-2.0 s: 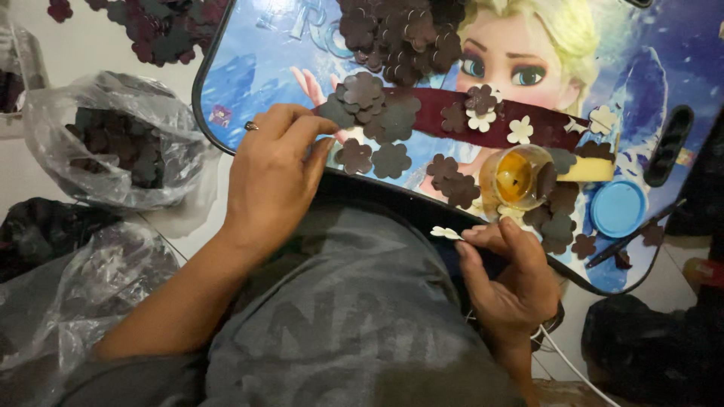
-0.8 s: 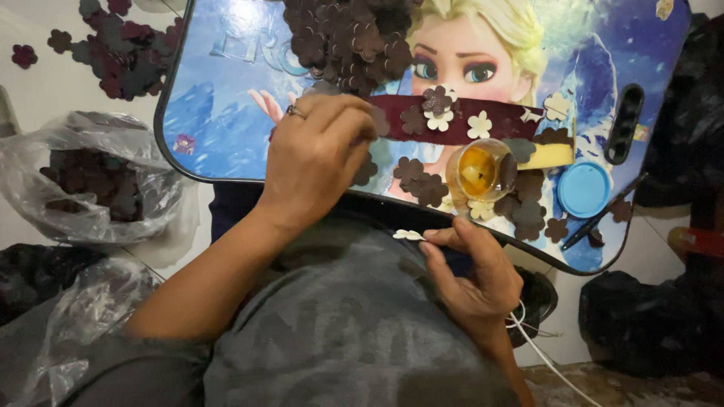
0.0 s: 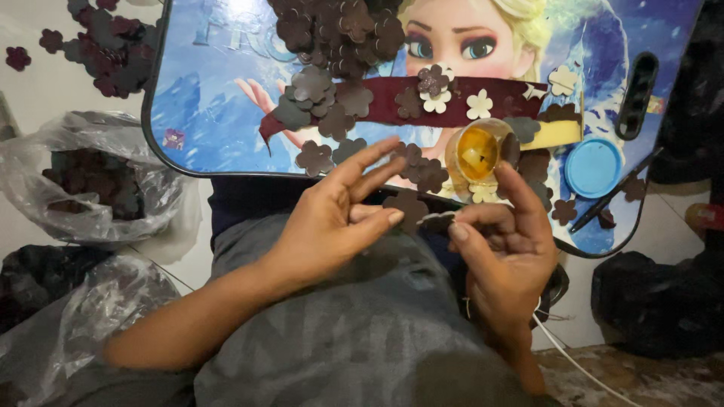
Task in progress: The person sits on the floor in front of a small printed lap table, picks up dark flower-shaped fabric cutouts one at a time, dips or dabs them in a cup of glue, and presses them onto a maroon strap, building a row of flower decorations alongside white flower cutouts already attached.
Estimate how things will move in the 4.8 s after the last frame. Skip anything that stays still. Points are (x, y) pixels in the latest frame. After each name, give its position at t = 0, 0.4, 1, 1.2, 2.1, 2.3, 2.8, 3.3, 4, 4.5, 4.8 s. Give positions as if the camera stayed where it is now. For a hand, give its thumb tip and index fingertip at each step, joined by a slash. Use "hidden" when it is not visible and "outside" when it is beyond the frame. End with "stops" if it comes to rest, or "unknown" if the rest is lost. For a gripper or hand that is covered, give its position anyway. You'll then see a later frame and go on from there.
small brown flower cutout with white back: (437, 220) (427, 222) (419, 228) (417, 227) (416, 216) stops
large dark brown flower cutout: (405, 209) (414, 215) (418, 224) (416, 223) (415, 212) stops
left hand: (392, 213)/(397, 155) (394, 203)/(399, 149) (396, 194)/(407, 153) (395, 196)/(407, 153) (407, 217)/(401, 146) (405, 213)/(398, 139) (406, 211)/(389, 132) (406, 214)/(388, 131) (410, 232)/(396, 141) (408, 231)/(392, 137) (407, 216)/(384, 127)
right hand: (459, 228)/(506, 169) (448, 228)/(489, 158) (440, 232)/(482, 155) (438, 230)/(482, 154) (434, 221)/(489, 151) (451, 215)/(505, 151) (434, 222)/(482, 154) (436, 217)/(481, 156) (442, 216)/(488, 152) stops

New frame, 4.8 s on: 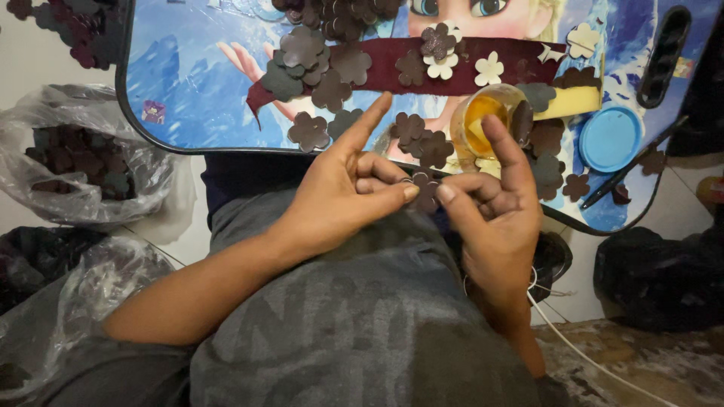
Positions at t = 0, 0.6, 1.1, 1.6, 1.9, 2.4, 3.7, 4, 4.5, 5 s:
left hand: (409, 193)/(384, 97) (407, 189)/(382, 92) (419, 191)/(404, 94) (422, 194)/(405, 94) (422, 194)/(406, 92) (422, 191)/(405, 94) (425, 197)/(430, 117) stops
right hand: (447, 188)/(496, 123) (430, 205)/(481, 125) (434, 205)/(486, 125) (437, 207)/(489, 128) (437, 206)/(492, 127) (436, 205)/(489, 127) (440, 205)/(496, 123) (446, 201)/(504, 120) (445, 192)/(499, 119) (444, 191)/(499, 117)

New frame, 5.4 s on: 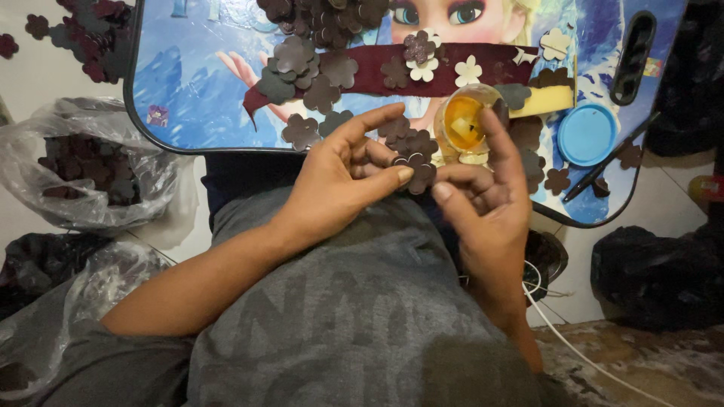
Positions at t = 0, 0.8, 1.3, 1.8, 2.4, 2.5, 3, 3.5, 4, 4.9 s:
small brown flower cutout with white back: (416, 173) (418, 175) (371, 74) hidden hidden hidden hidden hidden hidden hidden
large dark brown flower cutout: (415, 172) (416, 174) (370, 73) hidden hidden hidden hidden hidden hidden hidden
small brown flower cutout with white back: (420, 47) (420, 47) (420, 47) (420, 47) (418, 48) (416, 48) (413, 47) (417, 150) (413, 162) (404, 193)
left hand: (404, 177)/(400, 111) (400, 178)/(400, 119) (365, 88)/(345, 8) (394, 45)/(405, 8) (419, 66)/(421, 38) (418, 65)/(418, 31) (399, 38)/(407, 29) (399, 141)/(411, 96) (398, 151)/(409, 97) (389, 179)/(407, 125)
right hand: (441, 189)/(488, 118) (426, 191)/(474, 118) (461, 174)/(509, 117) (424, 154)/(464, 129) (441, 160)/(483, 141) (438, 163)/(478, 146) (435, 167)/(471, 152) (452, 197)/(457, 171) (430, 187)/(418, 164) (432, 181)/(453, 140)

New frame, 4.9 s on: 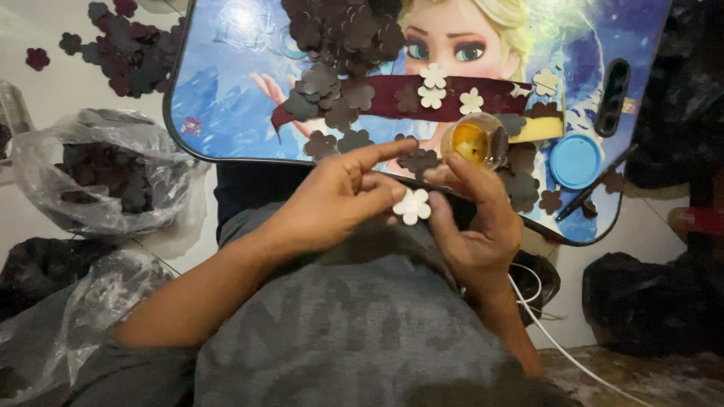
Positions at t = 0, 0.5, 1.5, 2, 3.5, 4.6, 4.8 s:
small brown flower cutout with white back: (413, 206) (403, 222) (418, 188) (420, 187) (405, 203) (399, 193) (397, 191)
large dark brown flower cutout: (319, 79) (319, 79) (345, 82) (360, 84) (400, 198) (397, 190) (395, 189)
left hand: (400, 192)/(415, 146) (397, 211)/(412, 189) (362, 97)/(347, 83) (372, 84)/(365, 73) (373, 165)/(395, 145) (394, 195)/(391, 135) (385, 190)/(380, 133)
right hand: (438, 196)/(459, 158) (419, 220)/(442, 161) (436, 196)/(466, 149) (438, 196)/(468, 146) (426, 202)/(447, 143) (415, 192)/(441, 137) (425, 190)/(451, 137)

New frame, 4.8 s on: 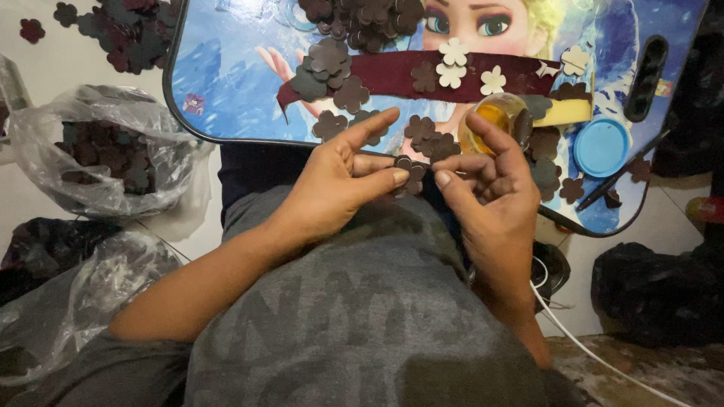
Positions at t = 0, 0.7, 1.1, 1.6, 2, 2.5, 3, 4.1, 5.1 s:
small brown flower cutout with white back: (409, 176) (413, 180) (416, 180) (413, 179) (413, 181) (412, 183) (410, 186) (403, 166) (407, 162)
large dark brown flower cutout: (408, 174) (412, 178) (414, 178) (412, 177) (412, 179) (411, 182) (409, 183) (402, 164) (406, 160)
left hand: (397, 176)/(393, 114) (402, 183)/(395, 115) (401, 188)/(392, 118) (400, 192)/(390, 116) (390, 193)/(381, 116) (394, 183)/(384, 122) (393, 187)/(384, 115) (391, 166)/(380, 96) (392, 158)/(380, 99)
right hand: (440, 176)/(469, 120) (427, 181)/(455, 125) (433, 177)/(459, 122) (422, 187)/(447, 127) (424, 186)/(450, 127) (420, 190)/(445, 126) (419, 191)/(443, 126) (414, 184)/(444, 120) (406, 191)/(452, 117)

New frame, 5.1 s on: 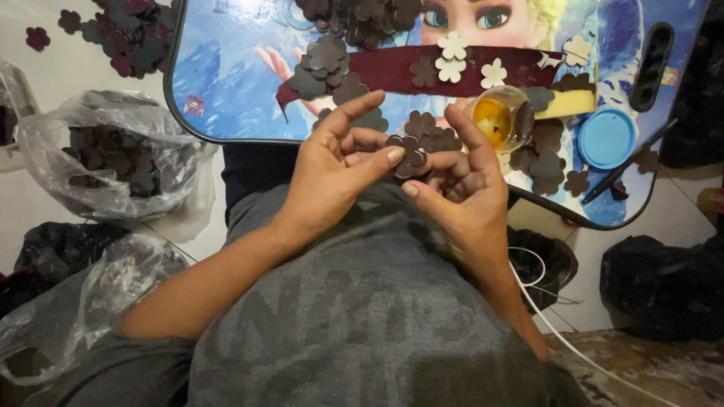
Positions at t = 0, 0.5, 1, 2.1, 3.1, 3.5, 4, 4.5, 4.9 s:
small brown flower cutout with white back: (408, 158) (409, 160) (392, 88) hidden hidden hidden hidden hidden hidden
large dark brown flower cutout: (407, 156) (408, 158) (391, 87) hidden hidden hidden hidden hidden hidden
small white flower cutout with brown back: (452, 45) (452, 45) (452, 45) (452, 45) (457, 45) (442, 67) (427, 126) (424, 148) (425, 153)
left hand: (392, 155)/(380, 96) (402, 171)/(393, 104) (389, 95)/(359, 13) (433, 50)/(436, 31) (451, 39)/(449, 31) (427, 51)/(438, 52) (414, 106)/(430, 105) (410, 152)/(403, 74) (408, 153)/(403, 77)
right hand: (408, 188)/(453, 112) (422, 172)/(465, 107) (458, 159)/(541, 100) (463, 147)/(502, 129) (450, 174)/(492, 155) (498, 223)/(489, 207) (499, 198)/(491, 168) (448, 178)/(438, 154) (438, 178)/(428, 158)

